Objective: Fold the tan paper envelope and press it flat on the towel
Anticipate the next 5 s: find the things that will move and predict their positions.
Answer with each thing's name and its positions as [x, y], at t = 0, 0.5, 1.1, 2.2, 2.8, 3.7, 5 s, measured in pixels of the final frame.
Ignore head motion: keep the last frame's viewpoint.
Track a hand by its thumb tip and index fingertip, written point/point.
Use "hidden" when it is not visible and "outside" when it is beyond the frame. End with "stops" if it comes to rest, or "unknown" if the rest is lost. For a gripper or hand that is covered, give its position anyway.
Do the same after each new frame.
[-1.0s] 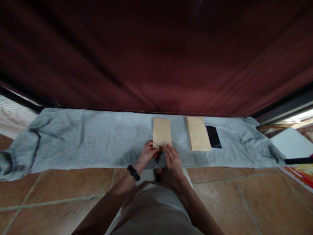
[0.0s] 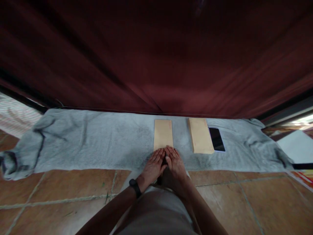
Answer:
left hand: [165, 166]/[166, 154] [170, 166]/[170, 154] [166, 162]/[167, 152] [167, 131]/[166, 124] [163, 160]/[165, 150] [165, 165]/[166, 154] [166, 165]/[167, 154]
right hand: [167, 158]/[164, 149] [167, 137]/[166, 130] [167, 151]/[164, 144] [169, 160]/[165, 152] [169, 160]/[165, 152] [171, 162]/[167, 154] [170, 162]/[168, 154]

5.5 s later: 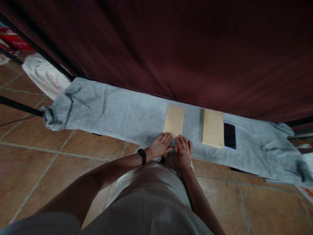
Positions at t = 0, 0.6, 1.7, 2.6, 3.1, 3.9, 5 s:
left hand: [172, 148]/[173, 138] [167, 148]/[166, 136] [169, 133]/[169, 129] [169, 131]/[167, 129] [167, 135]/[164, 125] [168, 134]/[167, 125] [162, 131]/[166, 125]
right hand: [177, 146]/[176, 138] [180, 146]/[179, 139] [186, 132]/[186, 134] [179, 139]/[179, 134] [177, 134]/[179, 130] [171, 140]/[171, 132] [175, 141]/[173, 134]

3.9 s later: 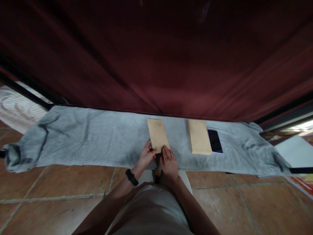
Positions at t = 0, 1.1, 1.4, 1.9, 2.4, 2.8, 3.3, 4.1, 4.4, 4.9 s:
left hand: [158, 150]/[156, 141] [152, 149]/[155, 141] [154, 149]/[157, 142] [159, 160]/[160, 151] [158, 157]/[158, 149] [159, 160]/[161, 152] [160, 160]/[163, 152] [159, 160]/[158, 151] [159, 160]/[161, 151] [160, 161]/[163, 153]
right hand: [162, 157]/[161, 148] [167, 157]/[164, 150] [164, 159]/[161, 151] [167, 160]/[165, 151] [168, 160]/[166, 151] [164, 160]/[161, 152] [167, 161]/[164, 152] [168, 161]/[168, 152] [168, 161]/[167, 152] [164, 161]/[163, 151]

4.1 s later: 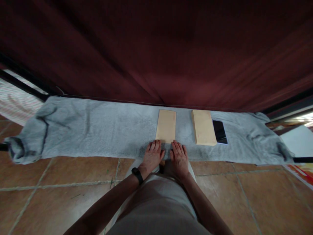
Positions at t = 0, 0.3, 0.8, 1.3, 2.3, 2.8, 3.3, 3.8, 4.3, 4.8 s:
tan paper envelope: [166, 126] [166, 126] [166, 126] [166, 126] [167, 126] [159, 116] [166, 127] stops
left hand: [163, 151]/[162, 142] [163, 151]/[165, 142] [164, 152]/[167, 144] [165, 151]/[169, 143] [161, 149]/[162, 138] [160, 130]/[160, 134] [165, 140]/[163, 142] [163, 141]/[158, 141] [159, 143]/[158, 138] [164, 153]/[166, 144]
right hand: [172, 152]/[172, 143] [172, 152]/[171, 143] [168, 151]/[167, 142] [169, 152]/[167, 143] [175, 142]/[173, 138] [172, 136]/[169, 133] [172, 141]/[171, 142] [176, 146]/[176, 138] [167, 154]/[163, 144] [168, 154]/[165, 145]

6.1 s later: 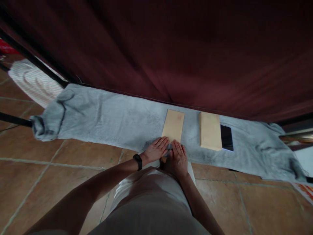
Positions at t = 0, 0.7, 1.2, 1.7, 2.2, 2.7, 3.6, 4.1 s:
tan paper envelope: [173, 127] [174, 126] [176, 126] [181, 122] [177, 128] [174, 128] [174, 132] [178, 125]
left hand: [166, 150]/[169, 142] [163, 138]/[163, 130] [170, 138]/[167, 136] [179, 136]/[175, 134] [173, 140]/[171, 138] [169, 139]/[165, 134] [169, 140]/[165, 134] [173, 137]/[171, 135]
right hand: [172, 152]/[172, 143] [174, 148]/[173, 139] [171, 144]/[172, 136] [190, 139]/[186, 134] [184, 142]/[182, 141] [171, 140]/[170, 132] [172, 123]/[171, 118] [188, 138]/[183, 136]

